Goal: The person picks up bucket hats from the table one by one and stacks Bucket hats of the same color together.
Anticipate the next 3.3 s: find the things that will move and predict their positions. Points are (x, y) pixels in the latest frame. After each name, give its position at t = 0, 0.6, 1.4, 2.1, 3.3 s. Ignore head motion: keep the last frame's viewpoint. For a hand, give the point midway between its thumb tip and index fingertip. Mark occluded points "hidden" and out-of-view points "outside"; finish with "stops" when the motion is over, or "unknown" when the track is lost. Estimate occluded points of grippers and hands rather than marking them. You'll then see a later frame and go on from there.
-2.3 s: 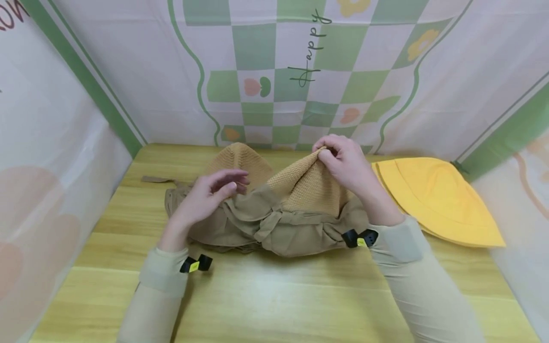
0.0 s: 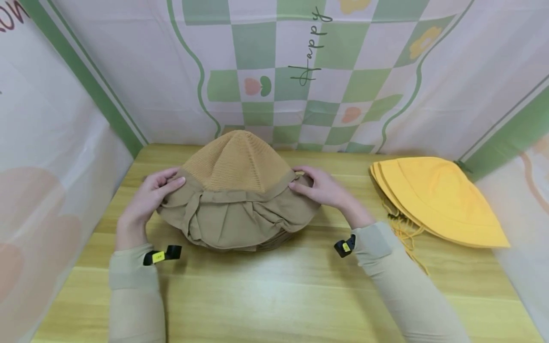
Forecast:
stack of tan bucket hats with khaki brims: (257, 247) (257, 247) (247, 245) (239, 244) hidden
left hand: (201, 176) (202, 182) (247, 189) (240, 187) unknown
right hand: (303, 177) (302, 181) (302, 191) (289, 203) unknown

